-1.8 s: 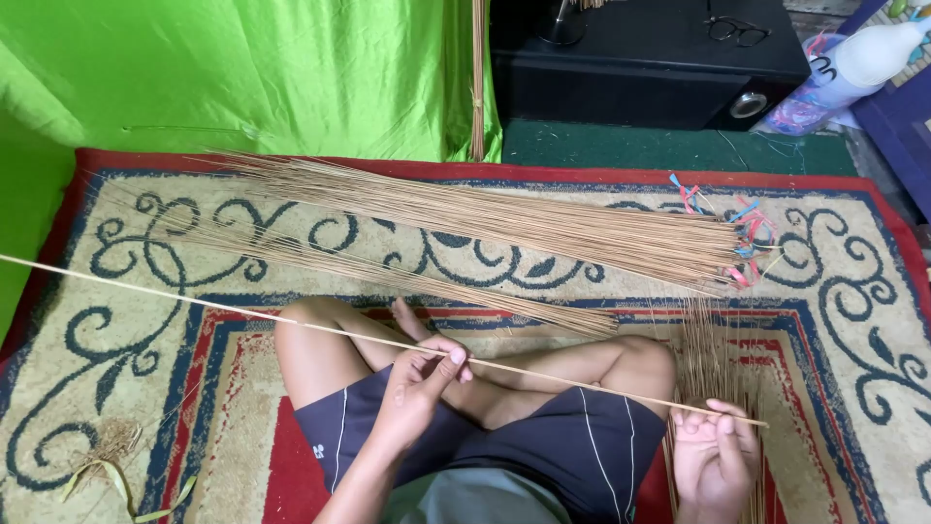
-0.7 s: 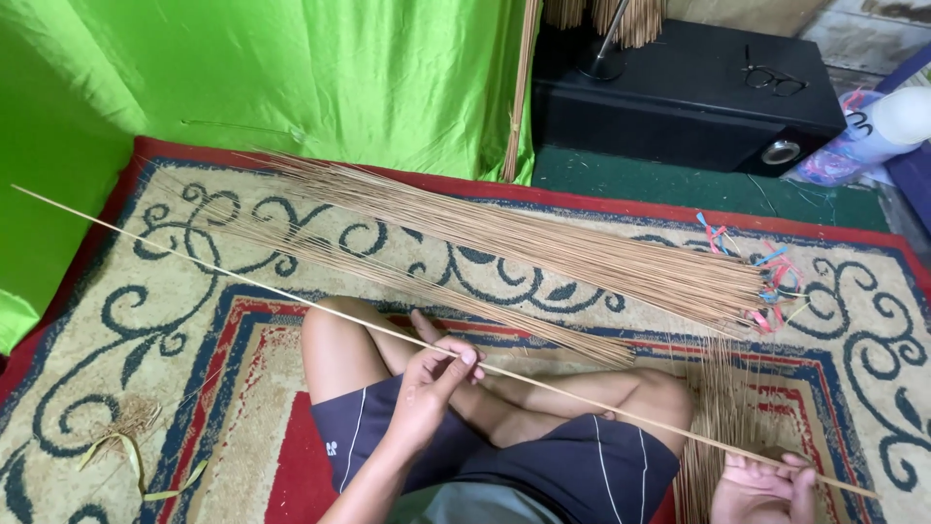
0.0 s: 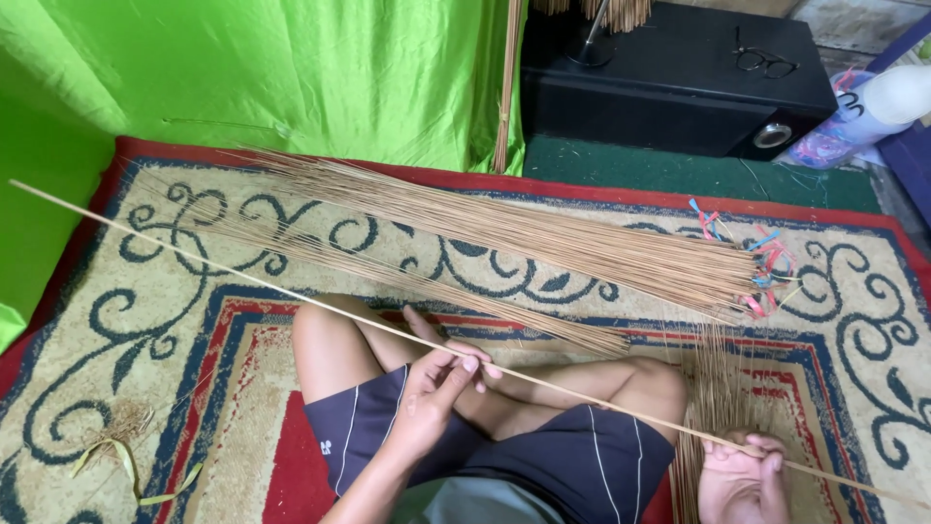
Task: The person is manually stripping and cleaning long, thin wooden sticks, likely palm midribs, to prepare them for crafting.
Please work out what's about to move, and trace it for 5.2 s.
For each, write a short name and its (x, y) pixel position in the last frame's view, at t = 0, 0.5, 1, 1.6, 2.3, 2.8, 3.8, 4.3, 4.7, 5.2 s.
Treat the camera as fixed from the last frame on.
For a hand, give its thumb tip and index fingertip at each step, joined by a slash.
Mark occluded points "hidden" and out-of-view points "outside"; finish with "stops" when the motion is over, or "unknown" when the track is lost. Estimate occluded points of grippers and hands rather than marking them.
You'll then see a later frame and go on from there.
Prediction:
long thin palm stick: (477, 361) (465, 363) (497, 367) (546, 382) (593, 402) (574, 394) (523, 370) (460, 341) (471, 346) (400, 323)
left hand: (473, 364)/(489, 359) (464, 356)/(489, 364) (466, 357)/(480, 357) (441, 346)/(455, 343) (448, 348)/(460, 352) (413, 335)/(426, 333) (451, 342)/(471, 347) (419, 329)/(439, 330) (463, 340)/(474, 340) (406, 324)/(419, 328)
right hand: (778, 459)/(755, 441) (747, 450)/(731, 440) (735, 441)/(721, 430) (789, 451)/(774, 445) (753, 442)/(734, 426) (769, 454)/(747, 441) (728, 445)/(714, 428) (748, 445)/(727, 433) (725, 445)/(709, 426) (740, 441)/(729, 428)

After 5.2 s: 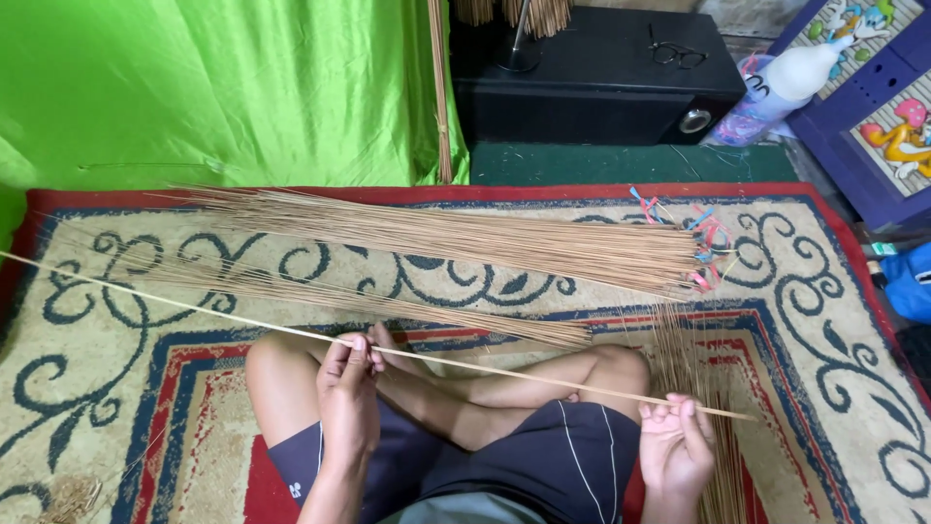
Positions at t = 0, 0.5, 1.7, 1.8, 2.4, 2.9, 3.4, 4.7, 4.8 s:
long thin palm stick: (349, 342) (306, 341) (265, 341) (271, 343) (289, 346) (274, 320) (325, 300) hidden hidden
left hand: (356, 343)/(370, 344) (382, 351)/(394, 351) (394, 351)/(407, 350) (391, 354)/(405, 354) (387, 355)/(399, 357) (393, 333)/(405, 335) (429, 304)/(438, 316) (424, 319)/(422, 319) (421, 320)/(419, 319)
right hand: (689, 404)/(677, 394) (684, 399)/(665, 388) (688, 391)/(659, 375) (683, 395)/(658, 381) (670, 403)/(652, 383) (651, 384)/(649, 366) (585, 343)/(591, 320) (572, 327)/(571, 333) (572, 327)/(571, 331)

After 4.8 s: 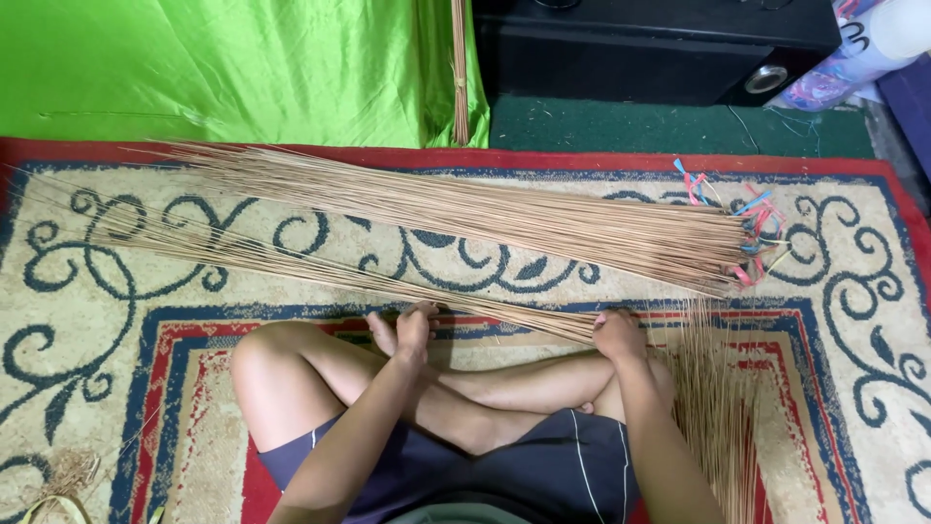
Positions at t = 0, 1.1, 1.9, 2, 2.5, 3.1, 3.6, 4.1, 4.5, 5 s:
left hand: (432, 309)/(430, 305) (449, 306)/(455, 299) (451, 304)/(453, 297) (449, 304)/(453, 297) (446, 306)/(453, 298) (453, 308)/(454, 296) (446, 275)/(453, 267) (448, 248)/(457, 238) (443, 258)/(448, 251) (440, 252)/(445, 240)
right hand: (597, 325)/(596, 328) (550, 336)/(550, 317) (550, 328)/(554, 315) (551, 328)/(556, 313) (554, 330)/(557, 317) (555, 327)/(555, 316) (563, 297)/(564, 282) (573, 280)/(576, 267) (574, 284)/(578, 272) (579, 276)/(580, 267)

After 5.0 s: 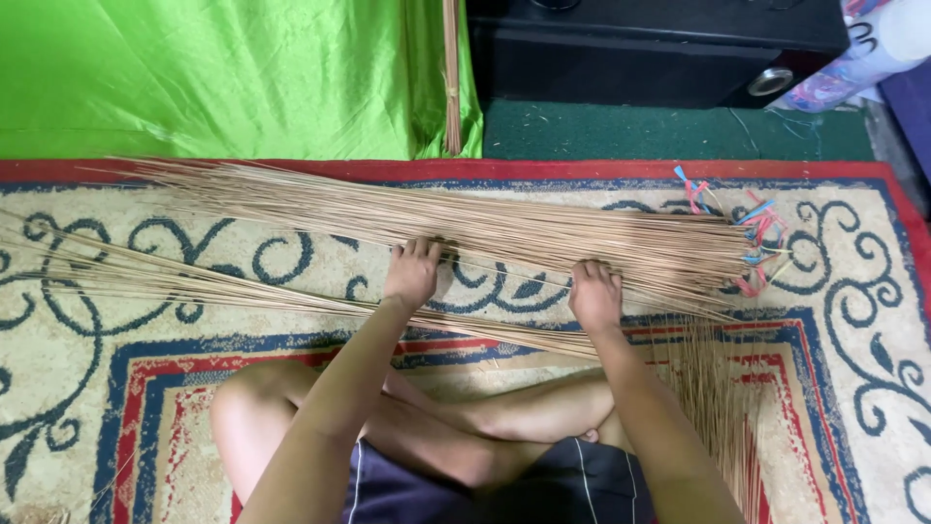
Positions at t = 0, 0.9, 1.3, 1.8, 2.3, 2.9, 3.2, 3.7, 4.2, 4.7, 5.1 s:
long thin palm stick: (458, 259) (471, 400) (543, 460) (513, 452) (513, 453) (503, 464) (499, 461) (448, 459) (449, 458) (488, 455) (571, 476)
left hand: (431, 266)/(436, 253) (376, 404)/(397, 399) (410, 437)/(436, 431) (417, 453)/(437, 441) (448, 467)/(457, 450) (478, 485)/(483, 469) (457, 476)/(469, 462) (450, 471)/(466, 460) (470, 482)/(473, 465) (448, 460)/(458, 451) (444, 453)/(435, 446)
right hand: (577, 286)/(578, 277) (616, 437)/(631, 390) (728, 493)/(705, 492) (754, 498)/(738, 482) (722, 492)/(718, 476) (729, 502)/(724, 484) (729, 503)/(727, 489) (666, 492)/(646, 482) (684, 505)/(671, 487) (710, 502)/(697, 497) (705, 505)/(692, 494)

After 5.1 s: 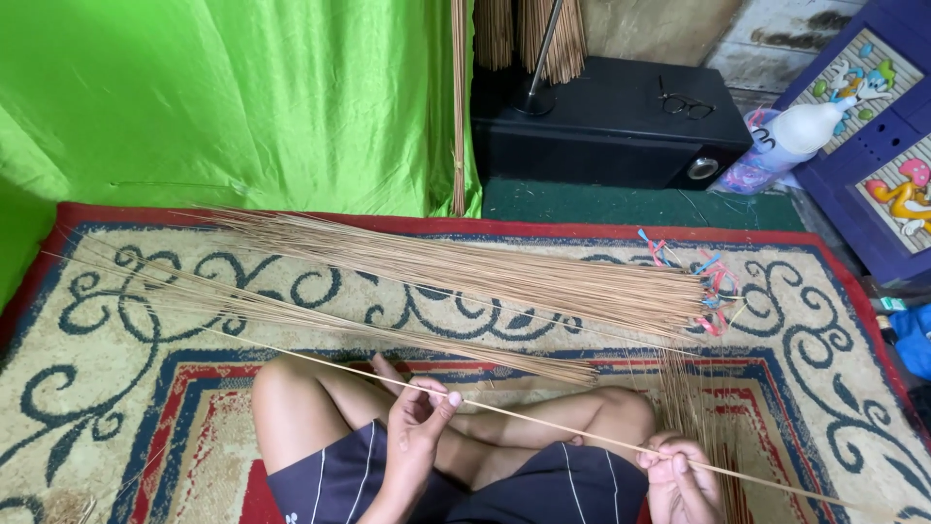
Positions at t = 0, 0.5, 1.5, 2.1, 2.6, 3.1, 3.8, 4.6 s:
long thin palm stick: (560, 428) (558, 428) (469, 404) (523, 426) (521, 428) (534, 428) stops
left hand: (456, 399)/(449, 394) (455, 400)/(452, 399) (454, 405)/(465, 404) (471, 412)/(480, 415) (459, 411)/(477, 418) (451, 407)/(467, 408) (440, 399)/(452, 400) (428, 395)/(450, 398)
right hand: (676, 463)/(663, 451) (676, 463)/(662, 453) (691, 440)/(677, 431) (656, 452)/(634, 436) (673, 457)/(651, 440) (703, 458)/(682, 453) (677, 461)/(660, 453) (669, 461)/(655, 451)

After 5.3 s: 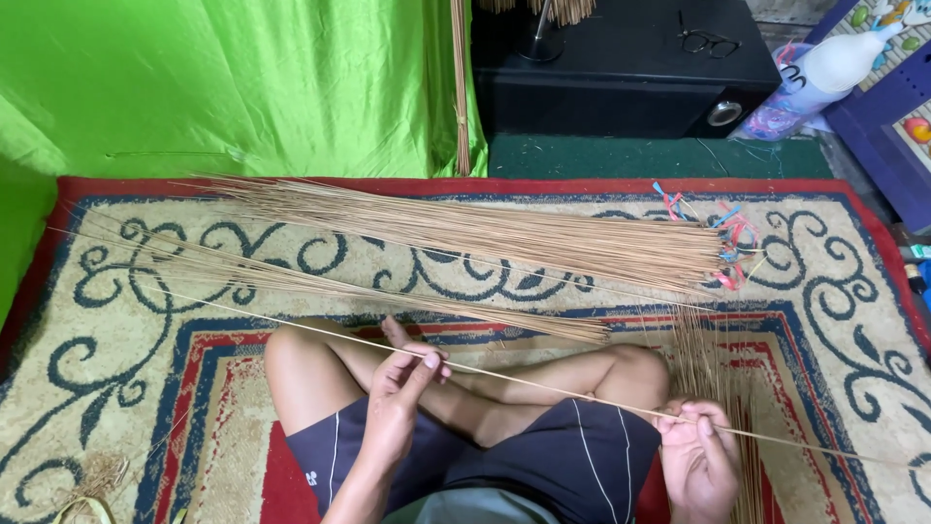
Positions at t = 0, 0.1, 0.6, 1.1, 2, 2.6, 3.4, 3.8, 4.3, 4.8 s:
long thin palm stick: (553, 390) (548, 389) (531, 392) (545, 400) (517, 386) (524, 367) (453, 364) (463, 376) (445, 370) (436, 363)
left hand: (433, 360)/(446, 356) (454, 370)/(463, 364) (489, 393)/(489, 382) (485, 390)/(486, 386) (459, 370)/(466, 371) (422, 345)/(438, 348) (440, 364)/(450, 363) (435, 368)/(441, 366) (436, 370)/(447, 364) (430, 366)/(438, 355)
right hand: (699, 425)/(688, 408) (695, 426)/(682, 408) (690, 420)/(674, 414) (687, 430)/(671, 428) (684, 427)/(671, 421) (698, 400)/(686, 394) (636, 393)/(612, 382) (645, 401)/(618, 398) (663, 404)/(627, 389) (684, 412)/(667, 399)

